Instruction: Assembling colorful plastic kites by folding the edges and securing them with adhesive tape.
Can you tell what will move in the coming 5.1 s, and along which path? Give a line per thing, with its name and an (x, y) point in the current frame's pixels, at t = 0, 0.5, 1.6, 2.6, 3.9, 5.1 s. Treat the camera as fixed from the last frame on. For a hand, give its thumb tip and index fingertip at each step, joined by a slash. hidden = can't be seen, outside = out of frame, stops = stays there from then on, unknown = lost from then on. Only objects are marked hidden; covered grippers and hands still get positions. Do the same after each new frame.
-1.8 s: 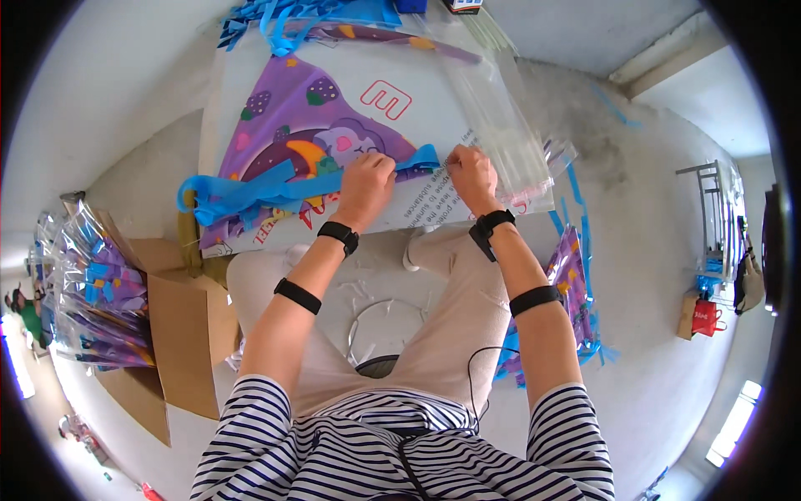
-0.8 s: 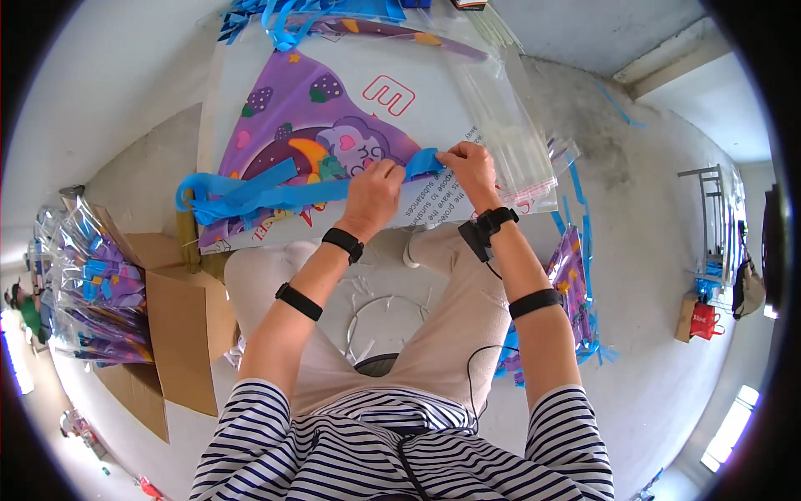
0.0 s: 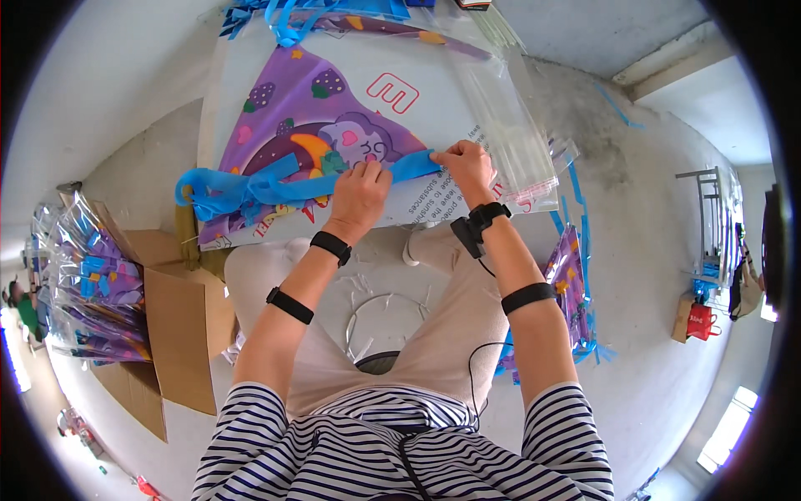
blue plastic kite tail ribbons: (300, 189) (298, 195) (298, 195) (278, 200) (291, 192) (292, 196)
left hand: (379, 185)/(381, 183) (368, 188)/(371, 178) (400, 221)/(403, 179) (167, 229)/(162, 226) (269, 188)/(273, 200) (324, 226)/(290, 198)
right hand: (432, 158)/(445, 160) (430, 164)/(445, 164) (457, 161)/(459, 157) (387, 206)/(393, 165) stops

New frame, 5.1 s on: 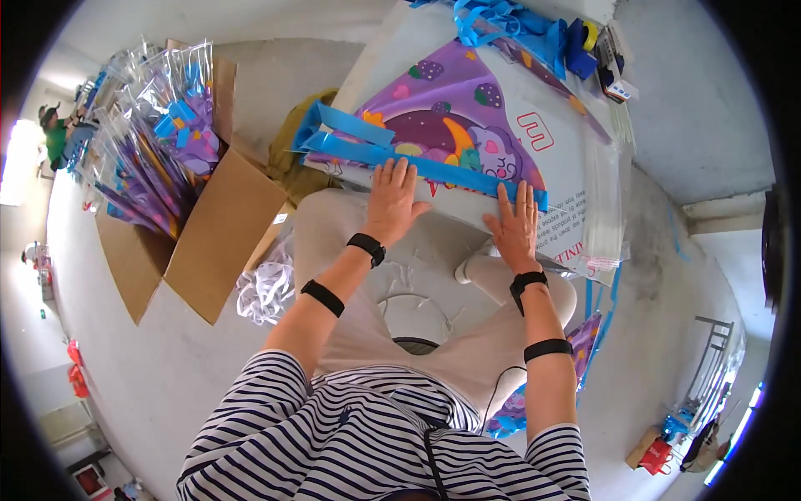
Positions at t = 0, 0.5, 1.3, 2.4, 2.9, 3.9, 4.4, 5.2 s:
blue plastic kite tail ribbons: (413, 165) (410, 166) (366, 151) (414, 138) (484, 168) (482, 185) (483, 185) (483, 193)
left hand: (426, 205)/(412, 166) (424, 218)/(419, 171) (440, 215)/(421, 166) (427, 223)/(423, 172) (419, 222)/(417, 174) stops
right hand: (486, 216)/(503, 185) (485, 215)/(500, 183) (372, 171)/(376, 139) (484, 121)/(466, 103) (616, 150)/(609, 142) (532, 183)/(537, 168) (552, 188)/(557, 182) (543, 227)/(549, 215)

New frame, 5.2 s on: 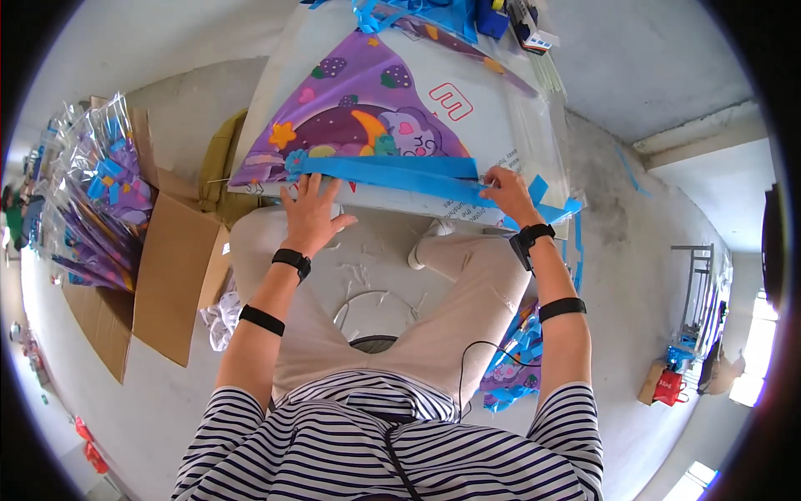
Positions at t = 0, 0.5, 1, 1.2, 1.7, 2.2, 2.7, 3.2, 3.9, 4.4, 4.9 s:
blue plastic kite tail ribbons: (413, 175) (413, 176) (413, 174) (413, 174) (412, 172) (411, 165) (407, 166) (395, 165) (384, 164) stops
left hand: (350, 220)/(339, 174) (349, 219)/(339, 174) (348, 219)/(339, 175) (348, 219)/(338, 175) (348, 218)/(339, 173) (348, 219)/(339, 173) (349, 220)/(340, 173) (347, 220)/(338, 173) (335, 205)/(326, 180) (308, 178)/(305, 172) (313, 150)/(306, 156)
right hand: (483, 195)/(487, 182) (481, 196)/(487, 183) (481, 199)/(486, 190) (483, 200)/(485, 192) (485, 194)/(485, 181) (489, 167)/(491, 165) (489, 168)/(486, 159) (483, 169)/(472, 166) (477, 168)/(459, 157) stops

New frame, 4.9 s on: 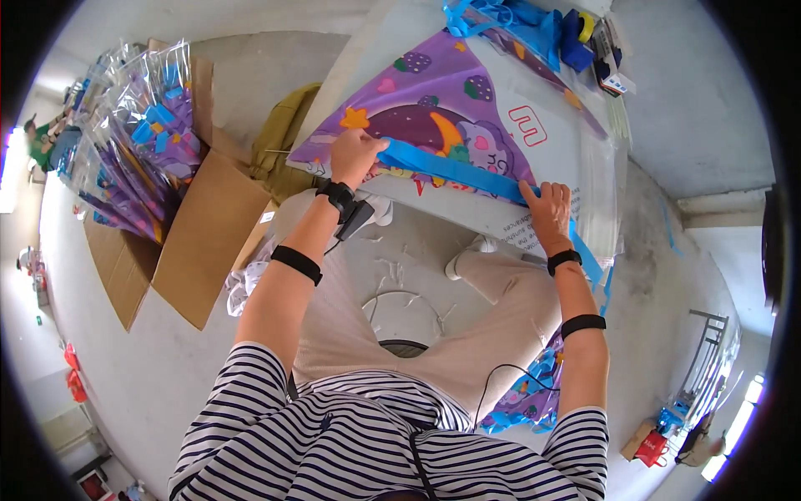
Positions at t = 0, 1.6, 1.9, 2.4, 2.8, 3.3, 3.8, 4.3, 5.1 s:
blue plastic kite tail ribbons: (451, 169) (457, 177) (462, 181) (475, 185) (480, 186) (490, 186) stops
left hand: (385, 142)/(375, 146) (503, 228)/(510, 206) (512, 238)/(524, 202) (514, 241)/(529, 199) stops
right hand: (539, 198)/(525, 183) (533, 196)/(521, 182) (535, 197)/(529, 175) (566, 210)/(561, 198) (569, 210)/(572, 203) (556, 221)/(558, 220) (576, 199)/(575, 208) (576, 198)/(576, 211) (567, 194)/(565, 203)

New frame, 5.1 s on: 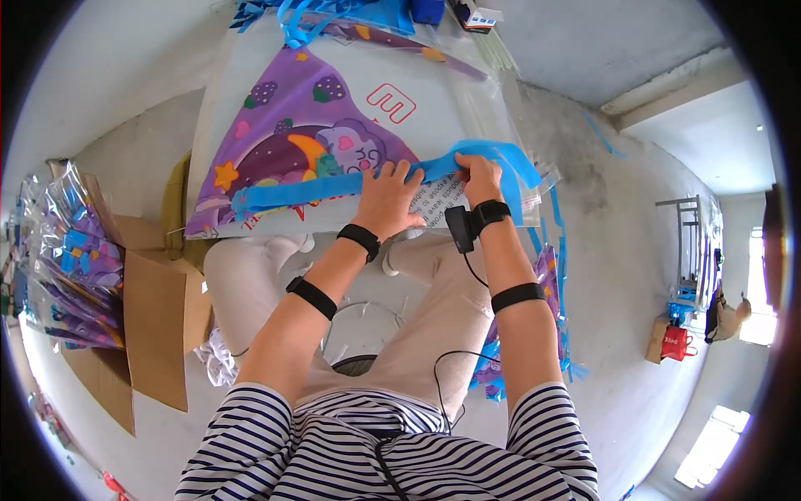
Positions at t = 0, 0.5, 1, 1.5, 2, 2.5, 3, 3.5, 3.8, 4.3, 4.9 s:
blue plastic kite tail ribbons: (376, 180) (366, 181) (343, 176) (355, 170) (354, 169) (353, 168) (348, 168) stops
left hand: (418, 223)/(420, 174) (419, 221)/(420, 174) (419, 210)/(415, 171) (421, 223)/(422, 170) (420, 223)/(420, 170) (417, 225)/(419, 176) (417, 224)/(418, 182) (416, 222)/(421, 179) (416, 221)/(421, 181) (416, 222)/(419, 183) (414, 177)/(404, 154)
right hand: (460, 152)/(462, 161) (443, 130)/(449, 135) (329, 183)/(323, 169) (440, 169)/(439, 160) (432, 176)/(440, 169) (438, 172)/(442, 168) (429, 175)/(429, 168) (435, 174)/(433, 169) (434, 179)/(429, 173) (432, 184)/(426, 183) (427, 192)/(422, 184)

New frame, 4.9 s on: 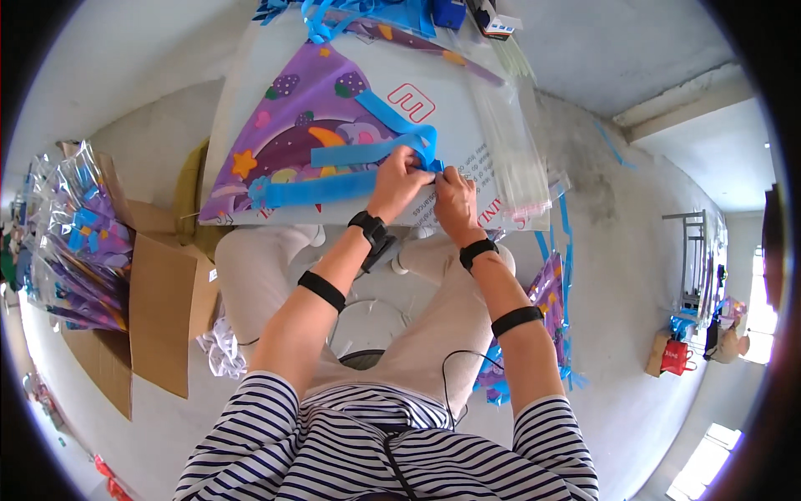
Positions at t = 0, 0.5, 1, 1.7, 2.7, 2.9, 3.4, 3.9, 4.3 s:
blue plastic kite tail ribbons: (365, 160) (369, 160) (357, 172) (365, 171) (355, 170) (355, 170) (356, 173) (355, 179) (361, 183)
left hand: (430, 176)/(421, 153) (428, 126)/(412, 125) (278, 170)/(261, 155) (379, 161)/(374, 142) (293, 176)/(288, 166) (292, 170)/(289, 158) (293, 158)/(287, 152) (291, 185)/(285, 176) (295, 193)/(286, 179)

